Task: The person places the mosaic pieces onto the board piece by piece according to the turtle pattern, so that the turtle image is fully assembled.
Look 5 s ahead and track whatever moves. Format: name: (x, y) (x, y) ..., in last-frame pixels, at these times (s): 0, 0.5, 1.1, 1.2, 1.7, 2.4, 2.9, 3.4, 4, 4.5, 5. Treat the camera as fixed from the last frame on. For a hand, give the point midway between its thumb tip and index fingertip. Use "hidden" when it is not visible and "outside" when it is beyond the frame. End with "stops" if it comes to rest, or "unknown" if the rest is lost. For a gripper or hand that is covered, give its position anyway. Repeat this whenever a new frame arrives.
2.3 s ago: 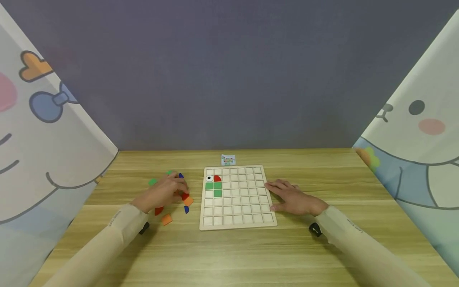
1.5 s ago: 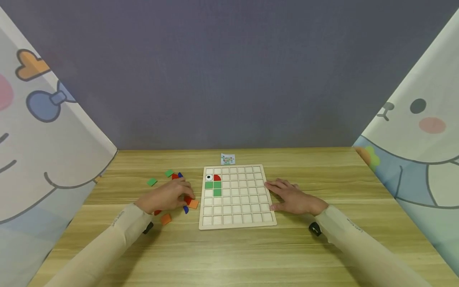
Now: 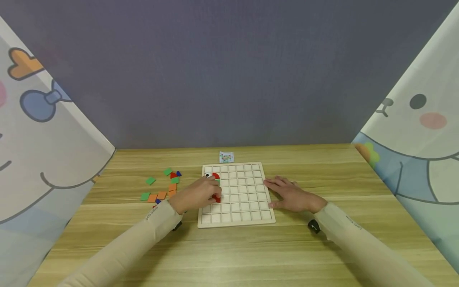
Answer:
red quarter-circle tile: (155, 211) (155, 211) (155, 211) (155, 211) (155, 211) (157, 210) (160, 209) (160, 209) (198, 186) (220, 181) (228, 179)
left hand: (215, 204) (211, 200) (169, 202) (165, 204) (158, 208) (152, 216) (157, 216) (157, 214) (197, 194) (218, 188) (226, 186)

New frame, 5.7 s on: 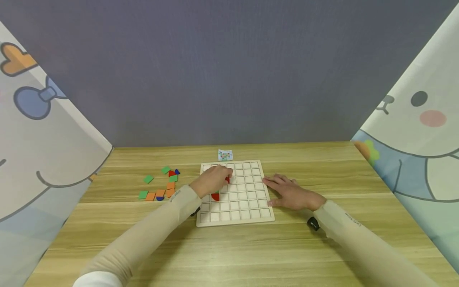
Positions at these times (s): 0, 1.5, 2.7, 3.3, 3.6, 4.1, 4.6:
orange square tile: (160, 193) hidden (160, 195) (168, 189) (193, 186) (219, 191) (224, 189)
left hand: (228, 185) (181, 180) (156, 201) (164, 196) (189, 195) (217, 198) (223, 195)

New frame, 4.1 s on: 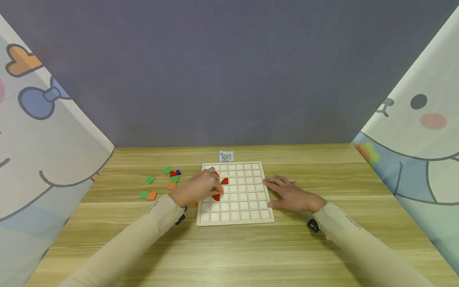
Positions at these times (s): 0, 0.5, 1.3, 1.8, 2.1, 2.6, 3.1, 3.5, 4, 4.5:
orange square tile: (152, 195) (152, 195) (152, 195) (152, 195) (152, 195) (152, 195) (152, 198) (152, 195) (180, 187) (211, 190)
left hand: (218, 198) (224, 196) (221, 195) (190, 191) (168, 196) (145, 203) (145, 204) (148, 203) (174, 194) (208, 198)

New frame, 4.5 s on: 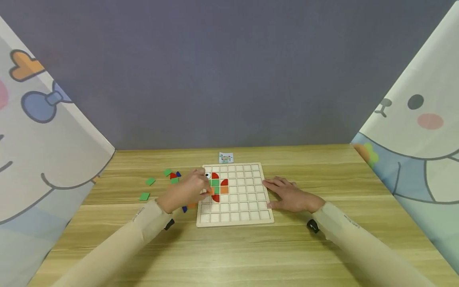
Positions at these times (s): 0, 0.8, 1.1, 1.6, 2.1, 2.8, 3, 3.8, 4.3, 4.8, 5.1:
orange square tile: (211, 191) (225, 198) stops
left hand: (208, 199) (220, 204) (223, 206) (216, 201) (183, 187) (155, 184) (154, 185) (148, 188) (145, 186) (145, 191) (147, 190)

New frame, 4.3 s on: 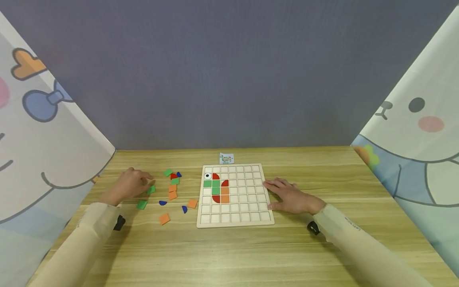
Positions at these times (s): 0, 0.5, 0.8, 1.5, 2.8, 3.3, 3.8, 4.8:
green square tile: (151, 189) (153, 187) (154, 185) (207, 181) (233, 183) stops
left hand: (146, 186) (145, 191) (147, 191) (202, 185) (233, 188) (232, 187) (193, 187) (168, 207)

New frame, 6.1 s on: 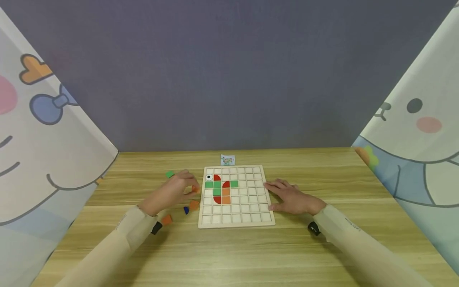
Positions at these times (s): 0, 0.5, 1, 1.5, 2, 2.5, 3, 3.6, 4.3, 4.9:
orange square tile: (196, 189) (226, 190) (236, 191) stops
left hand: (194, 198) (226, 197) (236, 198) (237, 197) (233, 197) (228, 199) (218, 188) (185, 198) (165, 180) (166, 185)

